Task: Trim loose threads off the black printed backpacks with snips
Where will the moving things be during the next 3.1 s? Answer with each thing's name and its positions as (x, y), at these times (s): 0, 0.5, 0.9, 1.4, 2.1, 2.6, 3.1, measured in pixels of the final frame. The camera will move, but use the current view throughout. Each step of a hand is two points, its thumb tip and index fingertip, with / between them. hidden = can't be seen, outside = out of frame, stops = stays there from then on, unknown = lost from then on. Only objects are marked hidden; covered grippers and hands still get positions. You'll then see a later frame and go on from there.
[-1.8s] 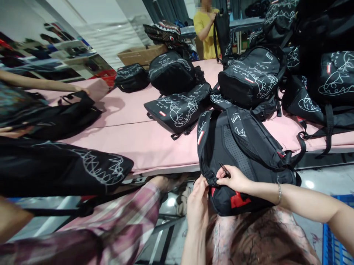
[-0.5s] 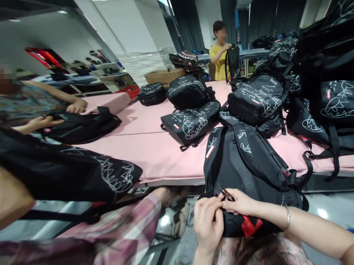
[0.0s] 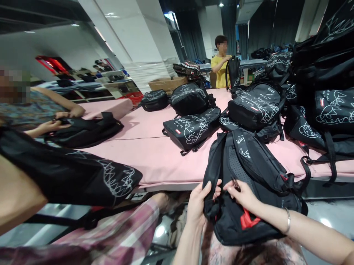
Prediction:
black backpack with white scribble print: (250, 184) (250, 190) (248, 191) (250, 190) (249, 189) (246, 190) (246, 187)
black thread snips with red ribbon: (236, 185) (235, 181) (248, 171) (246, 174) (323, 191) (241, 172) (210, 171)
left hand: (214, 181)/(217, 180) (224, 193)/(226, 189) (216, 195)/(219, 193) (213, 180)/(213, 176) (188, 203)/(189, 202) (203, 174)/(206, 174) (202, 171)/(203, 177)
right hand: (226, 194)/(223, 195) (225, 184)/(226, 184) (236, 176)/(239, 185) (238, 173)/(235, 176) (307, 185)/(307, 183) (239, 178)/(235, 166) (215, 172)/(214, 169)

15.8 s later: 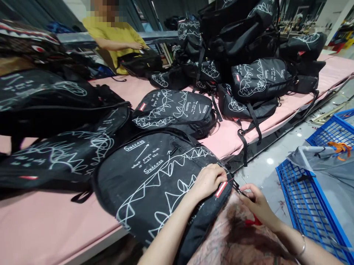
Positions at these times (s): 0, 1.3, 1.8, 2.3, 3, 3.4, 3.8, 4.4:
black backpack with white scribble print: (163, 188) (161, 192) (160, 192) (156, 190) (160, 199) stops
black thread snips with red ribbon: (242, 191) (241, 199) (231, 204) (237, 192) (232, 176) (232, 175) (227, 180) (224, 183)
left hand: (225, 177)/(224, 180) (207, 197)/(216, 186) (212, 199)/(215, 198) (213, 207)/(217, 207) (241, 235)/(251, 233) (238, 232)/(247, 230) stops
right hand: (241, 196)/(241, 193) (240, 206)/(240, 201) (232, 209)/(230, 205) (237, 197)/(236, 191) (235, 176)/(234, 175) (236, 174)/(234, 173) (231, 180)/(229, 178) (229, 183)/(226, 183)

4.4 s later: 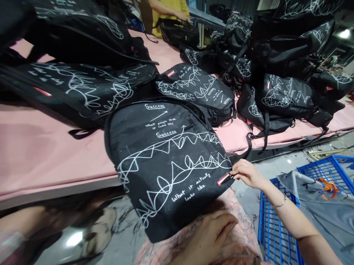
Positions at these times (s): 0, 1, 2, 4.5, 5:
black thread snips with red ribbon: (230, 175) (238, 166) (229, 171) hidden hidden
left hand: (231, 227)/(239, 228) (233, 224)/(238, 228) (231, 224)/(233, 234) (160, 228)/(140, 216) unknown
right hand: (235, 176)/(231, 176) (241, 167)/(241, 166) (230, 174)/(230, 174) unknown

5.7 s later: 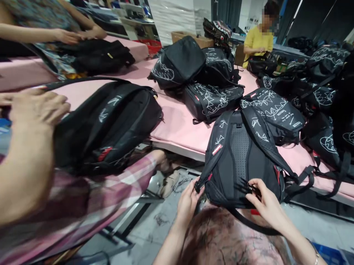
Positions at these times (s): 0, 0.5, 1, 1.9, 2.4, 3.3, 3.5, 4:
black backpack with white scribble print: (241, 160) (247, 162) (250, 162) (254, 162) (253, 163) (255, 164) (254, 164) (258, 170)
black thread snips with red ribbon: (251, 188) (242, 182) (229, 176) (233, 181) (239, 179) (236, 183) (236, 173) (235, 158)
left hand: (195, 181)/(200, 178) (221, 191)/(216, 181) (215, 188)/(212, 188) (212, 187)/(213, 191) (223, 193)/(220, 183) (211, 187)/(213, 195) (213, 186)/(217, 188) (226, 181)/(220, 171)
right hand: (250, 194)/(249, 186) (244, 185)/(242, 181) (221, 176)/(227, 185) (231, 187)/(228, 187) (240, 180)/(239, 179) (241, 185)/(240, 186) (228, 180)/(230, 175) (229, 161)/(234, 163)

